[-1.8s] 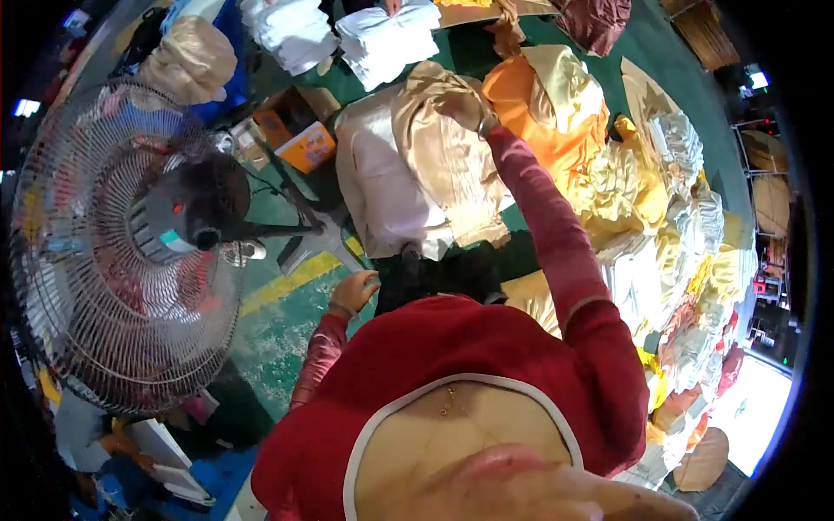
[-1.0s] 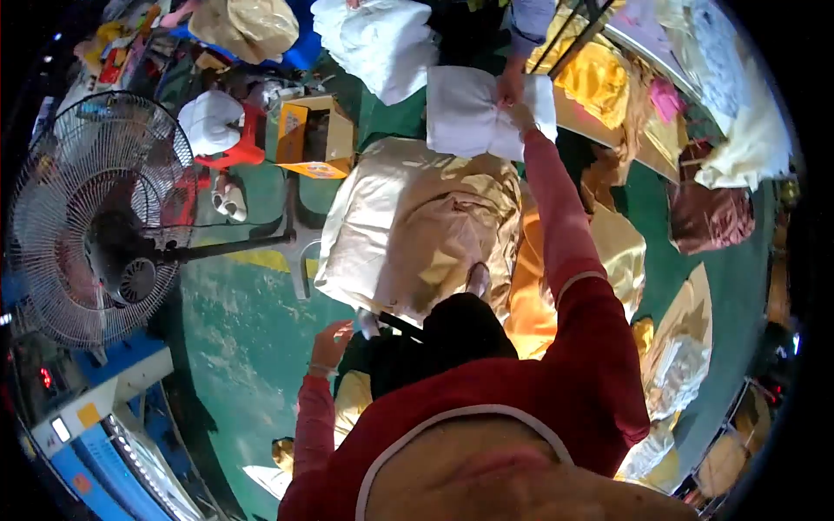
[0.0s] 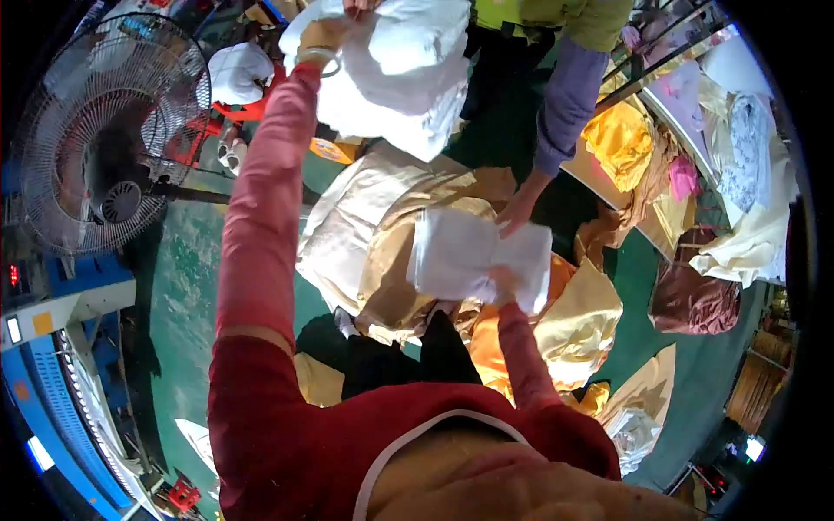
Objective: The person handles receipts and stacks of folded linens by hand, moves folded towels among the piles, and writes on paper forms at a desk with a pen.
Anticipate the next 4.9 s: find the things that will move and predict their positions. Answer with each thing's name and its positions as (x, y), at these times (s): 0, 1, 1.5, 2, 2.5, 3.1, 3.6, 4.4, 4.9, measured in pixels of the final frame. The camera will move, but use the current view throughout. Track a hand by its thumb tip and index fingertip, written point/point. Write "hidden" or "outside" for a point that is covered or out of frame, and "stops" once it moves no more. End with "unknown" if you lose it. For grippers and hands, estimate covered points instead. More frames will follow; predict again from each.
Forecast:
tied bundle of white towels: (478, 259) (430, 322) (253, 345) (182, 366) (149, 379) (176, 464) outside outside outside
tied bundle of white towels: (384, 68) (337, 302) (265, 417) (293, 448) (269, 433) (270, 463) (309, 494) outside outside
left hand: (351, 31)/(344, 23) (290, 356)/(296, 354) (235, 471)/(243, 467) (252, 486)/(261, 483) (226, 464)/(226, 458) (235, 497)/(231, 493) outside outside outside
right hand: (487, 268)/(488, 272) (438, 286)/(448, 292) (227, 331)/(232, 330) (169, 351)/(170, 349) (137, 368)/(135, 366) (164, 459)/(162, 458) outside outside outside

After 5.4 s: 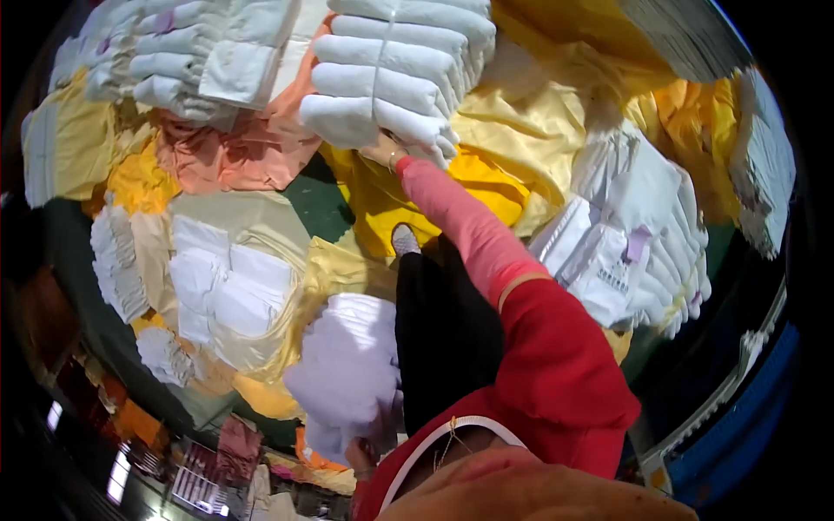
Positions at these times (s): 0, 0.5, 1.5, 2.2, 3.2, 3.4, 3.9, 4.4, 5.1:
tied bundle of white towels: (384, 78) (413, 79) (413, 79) (413, 79) (413, 79) (413, 79) hidden hidden hidden
tied bundle of white towels: (345, 375) (326, 332) (426, 369) (570, 166) (574, 231) (574, 231) hidden hidden hidden
pale yellow satin cloth: (524, 130) (532, 126) (648, 202) (648, 202) (648, 202) (648, 202) (648, 202) hidden hidden
left hand: (366, 440)/(366, 445) (326, 403)/(327, 411) (406, 429)/(394, 445) (519, 260)/(517, 250) unknown
right hand: (366, 136)/(371, 129) (480, 138)/(482, 125) (529, 259)/(502, 267) (620, 170)/(624, 158) (533, 405)/(534, 399) (531, 428)/(532, 422) (512, 468)/(512, 463) outside outside

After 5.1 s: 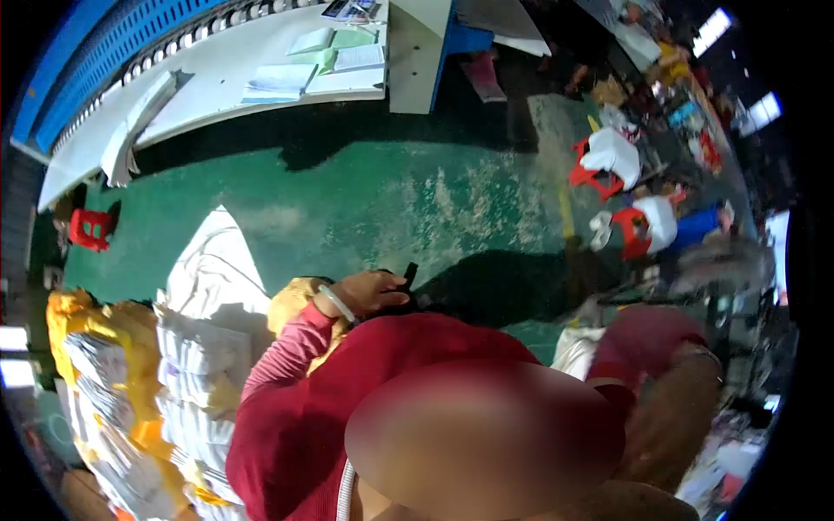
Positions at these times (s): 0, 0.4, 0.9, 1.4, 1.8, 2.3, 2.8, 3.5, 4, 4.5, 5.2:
pen with white ribbon: hidden (363, 29) (363, 29) (362, 29) (375, 5) (355, 19) (362, 16) (370, 11) outside (354, 25) (359, 23)
small receipt book: (313, 49) (313, 49) (313, 49) (313, 49) (344, 44) stops
left hand: (405, 298)/(402, 288) (395, 149)/(389, 145) (360, 65)/(356, 65) (365, 40)/(344, 33) (338, 39)/(336, 40) (330, 36)/(328, 34) (321, 33)/(314, 41) (350, 40)/(347, 43) (323, 35)/(323, 39) stops
right hand: (647, 507)/(622, 510) (456, 41)/(432, 28) outside (361, 34)/(370, 32) (367, 2)/(369, 8) (358, 29)/(357, 29) (325, 5)/(326, 7) (365, 17)/(367, 20) outside/(363, 5) (356, 29)/(358, 31) (360, 33)/(361, 33)

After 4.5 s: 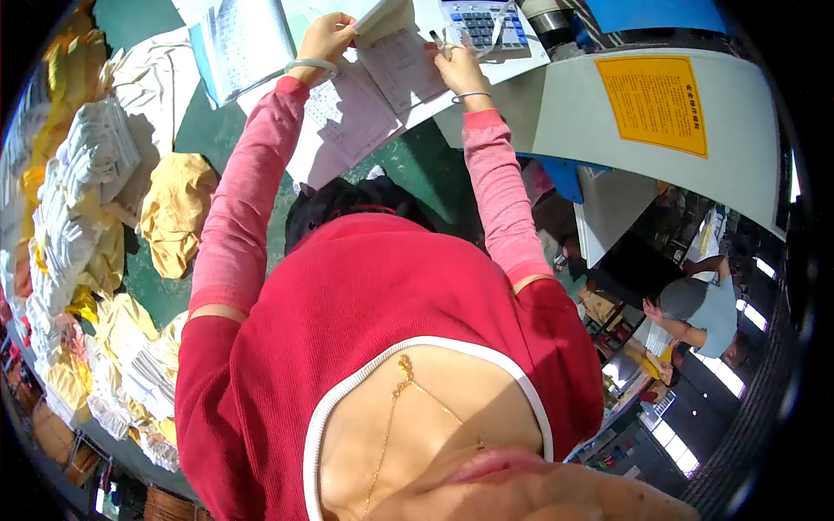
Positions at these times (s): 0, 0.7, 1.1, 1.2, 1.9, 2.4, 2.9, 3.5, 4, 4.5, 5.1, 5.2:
pen with white ribbon: (442, 46) (449, 53) (401, 96) (402, 93) (407, 101) (465, 65) (421, 32) (430, 40) (431, 41) (452, 85) stops
left hand: (356, 26)/(355, 25) (355, 27)/(356, 29) (357, 31)/(357, 31) (357, 32)/(358, 32) (356, 30)/(359, 32) (372, 41)/(372, 36) (403, 107)/(386, 73) stops
right hand: (433, 55)/(439, 56) (423, 68)/(431, 65) (396, 109)/(389, 102) (396, 105)/(386, 96) (395, 111)/(400, 105) (443, 71)/(448, 74) (408, 23)/(405, 32) (392, 46)/(411, 49) (399, 43)/(414, 49) (424, 82)/(439, 89) stops

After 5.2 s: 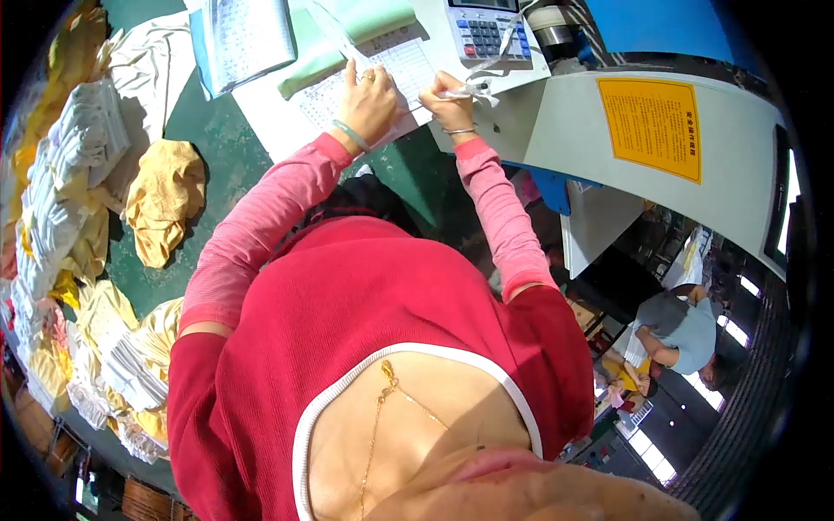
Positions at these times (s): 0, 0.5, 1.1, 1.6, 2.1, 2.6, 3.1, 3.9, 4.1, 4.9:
pen with white ribbon: (451, 95) (467, 91) (455, 74) (489, 88) (478, 90) (468, 93) (457, 96) stops
small receipt book: (397, 52) (397, 52) (405, 57) (407, 59) (400, 52) (401, 69) (398, 58) (359, 49) stops
large receipt book: (325, 102) (325, 102) (325, 102) (325, 102) (325, 102) (325, 102) (325, 102) (338, 114) (340, 113) (337, 120)
small pink receipt slip: hidden hidden hidden (428, 87) (414, 56) (400, 27) (465, 2) (456, 50) (438, 70) (406, 60)
left hand: (399, 107)/(387, 74) (393, 106)/(385, 86) (389, 84)/(385, 85) (387, 80)/(384, 74) (354, 33)/(365, 18) (355, 40)/(361, 28) (354, 41)/(362, 32) (322, 142)/(322, 137) (318, 134)/(317, 130) (303, 111)/(302, 112)
right hand: (420, 92)/(438, 98) (438, 83)/(452, 90) (455, 73)/(462, 80) (434, 90)/(432, 62) (435, 70)/(437, 62) (435, 27)/(437, 21) outside/(507, 3) (469, 54)/(478, 38) (472, 66)/(472, 58) (403, 102)/(403, 82)

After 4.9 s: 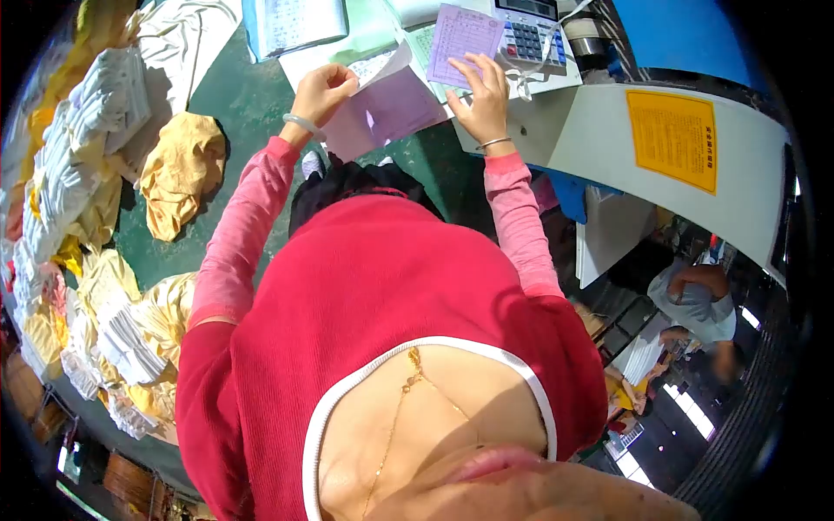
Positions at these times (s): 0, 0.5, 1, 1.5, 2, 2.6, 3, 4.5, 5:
pen with white ribbon: (500, 90) (500, 90) (500, 90) (500, 90) (500, 90) (500, 90) hidden (548, 83) (456, 81)
large pink receipt slip: (397, 107) (394, 104) (407, 102) (394, 104) (383, 98) (385, 82) (425, 48) (458, 50) (458, 50)
left hand: (353, 83)/(351, 84) (352, 82)/(350, 84) (387, 114)/(381, 89) (371, 105)/(388, 84) (344, 81)/(359, 65) (344, 81)/(343, 67) (344, 80)/(345, 68) (362, 120)/(366, 95) (357, 91)/(355, 89)
right hand: (451, 87)/(453, 68) (423, 110)/(428, 97) (415, 91)/(425, 73) (412, 98)/(401, 90) (403, 100)/(394, 89) (412, 81)/(418, 82) (457, 44)/(459, 43) (523, 83)/(524, 96) (431, 85)/(445, 85)

